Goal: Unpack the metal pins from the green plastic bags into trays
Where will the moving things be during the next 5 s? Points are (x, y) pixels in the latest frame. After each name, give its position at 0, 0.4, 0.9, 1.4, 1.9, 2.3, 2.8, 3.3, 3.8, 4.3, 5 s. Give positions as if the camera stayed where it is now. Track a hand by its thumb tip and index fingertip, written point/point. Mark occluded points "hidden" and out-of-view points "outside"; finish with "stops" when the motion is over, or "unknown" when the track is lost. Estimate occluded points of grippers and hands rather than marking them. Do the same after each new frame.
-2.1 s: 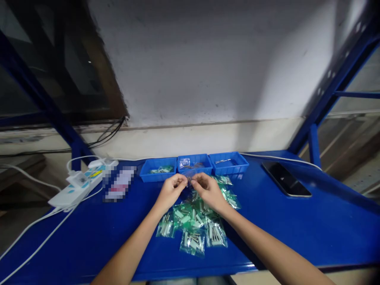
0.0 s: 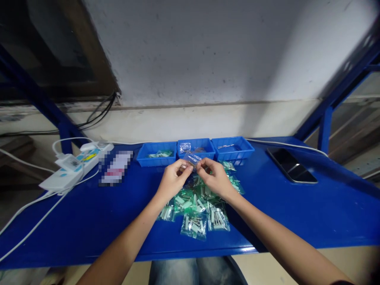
clear bag of metal pins: (192, 160) (194, 162) (192, 163) (201, 156) hidden hidden hidden hidden hidden hidden hidden
clear bag of metal pins: hidden hidden hidden hidden hidden hidden hidden (186, 172) (197, 167) (195, 164) (198, 161)
left hand: (193, 167)/(193, 168) (193, 167)/(193, 167) (189, 165)/(189, 163) (186, 165)/(192, 160) (195, 174)/(193, 168) (194, 173)/(193, 172) (189, 174)/(194, 170) (186, 173)/(186, 167) (197, 170)/(194, 168) (194, 168)/(193, 168) (195, 168)/(195, 167)
right hand: (198, 167)/(198, 171) (197, 166)/(197, 167) (203, 170)/(193, 168) (209, 155)/(210, 156) (222, 141)/(218, 135) (208, 167)/(204, 163) (202, 179)/(200, 177) (203, 179)/(198, 175) (201, 170)/(199, 171) (200, 170)/(198, 168) (202, 169)/(204, 174)

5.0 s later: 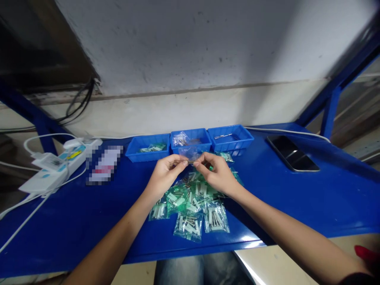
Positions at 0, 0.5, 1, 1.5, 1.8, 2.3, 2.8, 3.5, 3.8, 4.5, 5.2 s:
clear bag of metal pins: (191, 154) (191, 152) (194, 155) (192, 156) (193, 156) (193, 158) (195, 161) hidden hidden hidden hidden
green plastic parts bag: hidden hidden hidden hidden hidden hidden hidden hidden (185, 172) (187, 160) (188, 159)
left hand: (188, 162)/(189, 161) (190, 165)/(189, 165) (187, 163)/(187, 162) (186, 163)/(187, 163) (188, 161)/(188, 161) (189, 162)/(188, 161) (183, 162)/(189, 165) (189, 172)/(189, 172) (192, 180)/(189, 168) (185, 167)/(179, 152) (182, 160)/(183, 157)
right hand: (196, 163)/(198, 168) (196, 162)/(196, 164) (197, 162)/(195, 167) (195, 164)/(193, 169) (198, 163)/(197, 168) (201, 165)/(196, 165) (196, 162)/(197, 162) (198, 161)/(194, 159) (197, 161)/(194, 161) (188, 165)/(188, 153) (198, 157)/(198, 159)

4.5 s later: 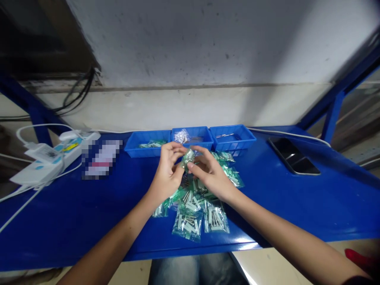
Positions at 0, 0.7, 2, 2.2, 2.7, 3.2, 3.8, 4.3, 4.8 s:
green plastic parts bag: (189, 158) (190, 157) (134, 143) stops
green plastic parts bag: hidden hidden hidden hidden (186, 155) (196, 153) (183, 146) (156, 144) (152, 144)
left hand: (186, 165)/(181, 149) (183, 158)/(185, 154) (172, 151)/(173, 141) (189, 166)/(197, 163) (184, 154)/(184, 152) (193, 162)/(194, 154) (180, 153)/(178, 145) (166, 148)/(157, 136) (185, 158)/(187, 161)
right hand: (190, 163)/(189, 151) (200, 155)/(200, 158) (202, 162)/(200, 155) (202, 166)/(197, 156) (195, 170)/(190, 170) (199, 156)/(195, 152) (195, 170)/(181, 155) (202, 160)/(202, 149) (200, 158)/(197, 157)

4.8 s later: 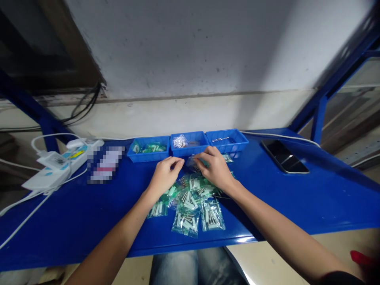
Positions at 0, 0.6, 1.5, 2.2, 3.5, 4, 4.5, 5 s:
clear bag of metal pins: (190, 162) (187, 160) (173, 147) hidden hidden hidden hidden hidden
clear bag of metal pins: hidden hidden hidden (195, 161) (185, 159) (192, 153) hidden hidden
left hand: (183, 160)/(185, 163) (182, 161)/(185, 158) (168, 150)/(167, 151) (183, 159)/(183, 151) (179, 155)/(183, 162) (187, 167)/(192, 163) unknown
right hand: (197, 160)/(194, 160) (191, 160)/(189, 167) (196, 163)/(189, 160) (196, 168)/(197, 165) (195, 166)/(184, 159) (192, 157)/(191, 164) (215, 142)/(214, 125) (204, 155)/(199, 150)

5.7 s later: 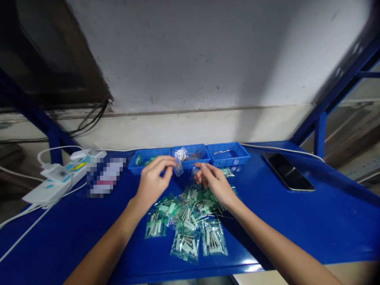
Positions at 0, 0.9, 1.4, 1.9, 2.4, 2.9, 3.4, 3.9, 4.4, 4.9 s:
clear bag of metal pins: (178, 165) (189, 181) (209, 136) hidden hidden hidden hidden hidden hidden hidden
green plastic parts bag: (167, 207) (167, 207) (169, 206) (174, 178) (174, 187) hidden hidden hidden hidden hidden
green bag of pins and white plugs: (156, 226) (156, 226) (156, 226) (156, 226) (160, 222) (182, 178) (188, 177) (187, 180) (186, 184) (187, 185)
left hand: (170, 166)/(176, 167) (185, 179)/(184, 177) (170, 209)/(176, 192) (178, 177)/(172, 170) (174, 177)/(175, 176) (170, 169)/(182, 181) (181, 180)/(185, 175) (176, 176)/(180, 166) (182, 179)/(178, 173) (181, 182)/(181, 179)
right hand: (201, 166)/(194, 168) (193, 188)/(192, 173) (218, 148)/(211, 142) (181, 198)/(181, 198) (168, 221)/(168, 220) (194, 180)/(191, 181) (197, 170)/(192, 177) (193, 178)/(194, 167) (192, 182)/(197, 174) (194, 178)/(198, 178)

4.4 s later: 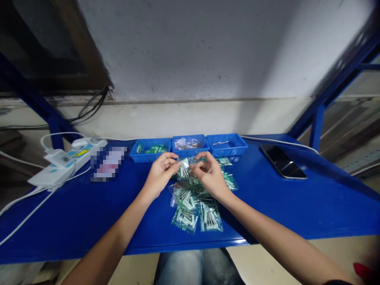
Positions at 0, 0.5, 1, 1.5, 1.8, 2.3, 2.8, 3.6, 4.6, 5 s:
green plastic parts bag: hidden hidden hidden hidden hidden hidden hidden (172, 172) (173, 171) (179, 180)
green bag of pins and white plugs: (186, 168) (186, 169) (186, 163) (187, 161) (187, 162) (180, 164) (181, 168) (157, 152) (155, 150) (155, 150)
left hand: (181, 164)/(178, 159) (181, 167)/(180, 164) (182, 171)/(187, 173) (181, 169)/(181, 170) (181, 168)/(182, 168) (181, 169)/(179, 166) (176, 169)/(179, 158) (158, 154)/(158, 146) (176, 169)/(178, 162) (185, 185)/(190, 179)
right hand: (191, 166)/(197, 160) (193, 164)/(197, 164) (194, 161)/(199, 158) (196, 160)/(191, 159) (196, 163)/(191, 161) (192, 172)/(185, 170) (189, 167)/(185, 167) (193, 167)/(187, 164) unknown

